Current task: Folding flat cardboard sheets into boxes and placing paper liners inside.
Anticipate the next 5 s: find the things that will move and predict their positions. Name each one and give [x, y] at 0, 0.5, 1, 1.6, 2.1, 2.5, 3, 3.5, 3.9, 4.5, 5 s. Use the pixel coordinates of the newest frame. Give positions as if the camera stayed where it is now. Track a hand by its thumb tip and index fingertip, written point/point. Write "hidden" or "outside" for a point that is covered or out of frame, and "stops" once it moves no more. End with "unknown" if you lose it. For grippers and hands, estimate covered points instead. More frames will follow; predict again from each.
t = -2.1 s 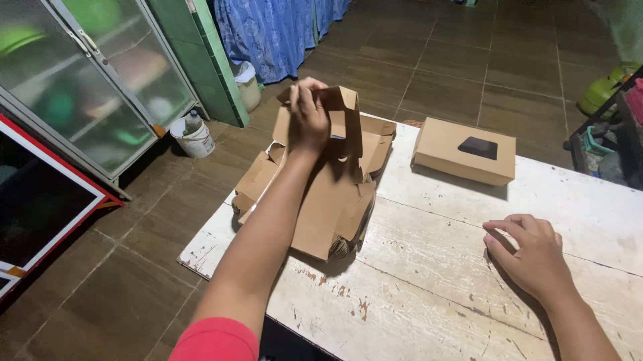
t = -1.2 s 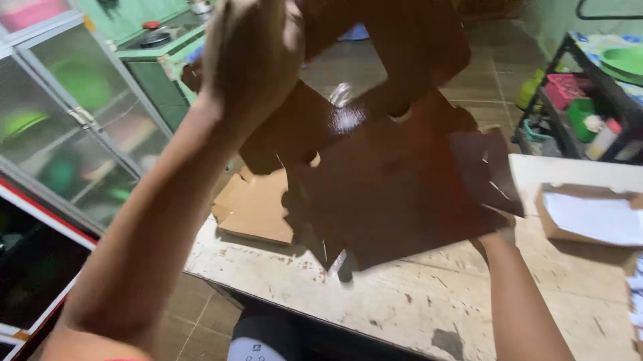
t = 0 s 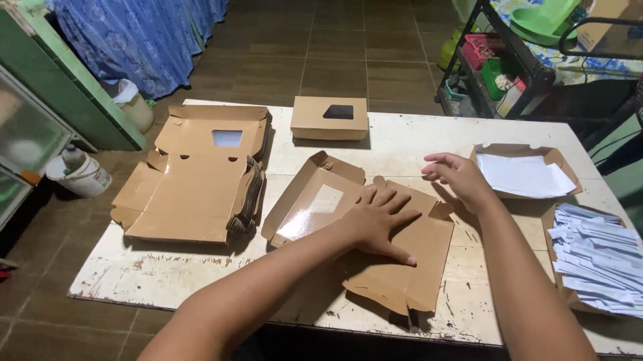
left hand: [415, 267]/[418, 214] [399, 253]/[404, 214] [391, 281]/[415, 215] [395, 275]/[415, 214] [391, 229]/[412, 213] [377, 212]/[370, 184] [384, 209]/[372, 184] [381, 210]/[375, 185] [370, 210]/[375, 185] [369, 210]/[375, 184] [375, 217]/[385, 186]
right hand: [428, 167]/[423, 159] [428, 184]/[420, 185] [422, 205]/[430, 217] [421, 207]/[422, 211] [432, 196]/[418, 179] [435, 194]/[423, 175] [419, 193]/[418, 184] [401, 206]/[402, 209] [397, 204]/[398, 214] [392, 220]/[399, 213] [418, 198]/[406, 174]

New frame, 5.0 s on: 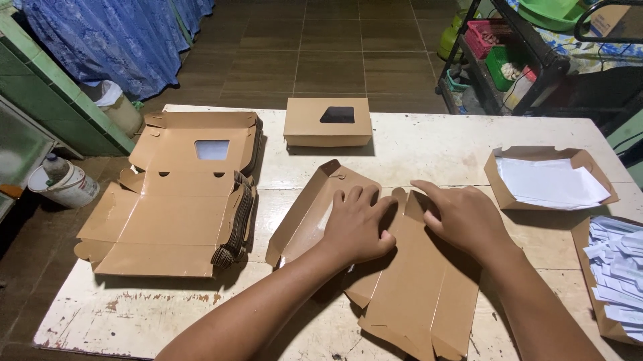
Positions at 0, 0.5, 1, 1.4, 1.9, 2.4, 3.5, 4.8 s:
left hand: [383, 235]/[393, 199] [393, 247]/[390, 175] [403, 246]/[394, 197] [404, 245]/[395, 198] [400, 236]/[392, 198] [385, 220]/[380, 196] [375, 228]/[383, 184] [379, 222]/[367, 217]
right hand: [431, 212]/[416, 184] [434, 216]/[424, 201] [420, 223]/[420, 224] [418, 227]/[416, 228] [424, 225]/[417, 229] [419, 218]/[412, 211] [403, 209]/[399, 198] [402, 204]/[395, 190]

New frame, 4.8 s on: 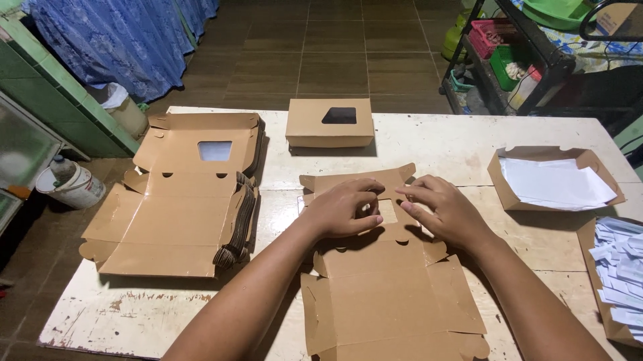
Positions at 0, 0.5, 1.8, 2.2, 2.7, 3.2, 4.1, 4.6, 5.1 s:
left hand: [380, 222]/[367, 217] [374, 210]/[374, 192] [379, 219]/[379, 207] [379, 218]/[380, 208] [379, 219]/[379, 208] [381, 220]/[382, 209] [362, 191]/[360, 152] [364, 194]/[366, 172] [358, 193]/[365, 175]
right hand: [403, 205]/[396, 191] [425, 200]/[417, 194] [401, 209]/[401, 191] [401, 212]/[399, 195] [402, 213]/[400, 195] [397, 216]/[389, 194] [404, 215]/[400, 187] stops

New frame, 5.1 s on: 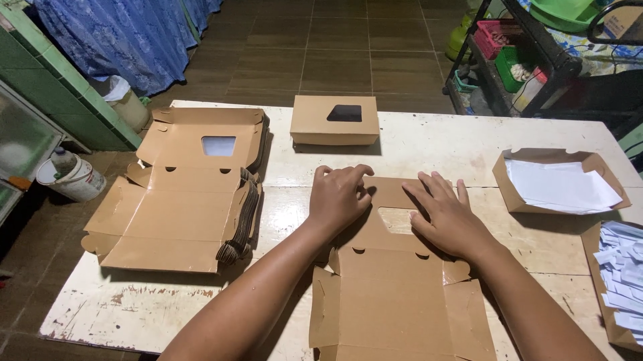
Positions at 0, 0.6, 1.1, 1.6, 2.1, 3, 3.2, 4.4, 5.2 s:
flat brown cardboard box blank with window: [392, 268] [391, 267] [399, 264] [399, 264] [401, 266] [400, 265] [401, 265] [410, 265] [410, 266]
left hand: [362, 192]/[369, 174] [355, 186]/[369, 166] [355, 190]/[363, 169] [357, 191]/[367, 172] [374, 195]/[367, 197] [374, 192]/[369, 198] [375, 192]/[370, 199] [368, 182]/[373, 157] [380, 212]/[396, 199]
right hand: [412, 214]/[403, 188] [413, 214]/[406, 188] [418, 210]/[419, 179] [419, 209]/[422, 177] [419, 212]/[423, 201] [421, 213]/[421, 209] [420, 212]/[420, 204] [443, 187]/[445, 181] [444, 188]/[445, 180]

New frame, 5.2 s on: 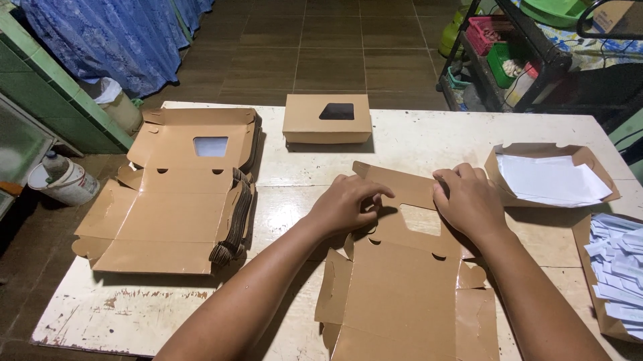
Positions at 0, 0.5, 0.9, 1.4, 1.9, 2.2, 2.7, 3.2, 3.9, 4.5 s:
flat brown cardboard box blank with window: [405, 263] [405, 263] [405, 263] [401, 261] [394, 258] [395, 251] [401, 241] [402, 241] [403, 240] [407, 254]
left hand: [374, 210]/[390, 197] [375, 214]/[387, 205] [385, 212]/[385, 196] [375, 205]/[378, 164] [351, 191]/[356, 169] [357, 195]/[349, 204] [373, 219]/[369, 218] [378, 223]/[380, 216] [383, 214]/[390, 203] [374, 199]/[391, 186]
right hand: [437, 184]/[439, 177] [438, 185]/[439, 177] [438, 185]/[439, 177] [420, 190]/[423, 172] [386, 246]/[384, 205] [388, 230]/[395, 194] [393, 216]/[413, 188] [395, 216]/[416, 188] [395, 216]/[416, 189] [383, 254]/[381, 215]

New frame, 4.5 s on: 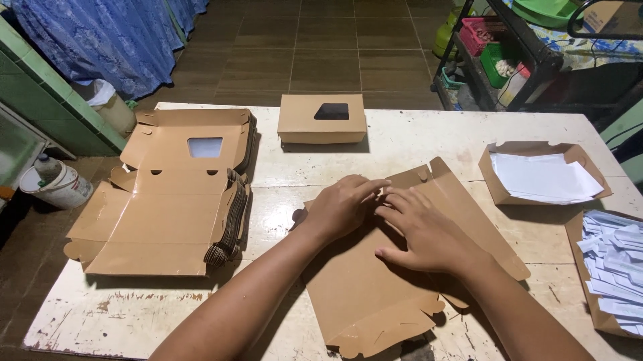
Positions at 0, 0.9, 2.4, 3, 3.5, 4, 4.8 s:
flat brown cardboard box blank with window: [402, 253] [419, 235] [419, 235] [424, 238] [429, 235] stops
left hand: [369, 198]/[386, 185] [373, 209]/[388, 179] [353, 184]/[362, 160] [351, 186]/[354, 151] [350, 178]/[352, 150] [347, 180]/[347, 181] [338, 190]/[353, 168]
right hand: [379, 252]/[376, 214] [389, 229]/[404, 205] [387, 231]/[395, 210] [374, 277]/[374, 201] [373, 269]/[384, 203] stops

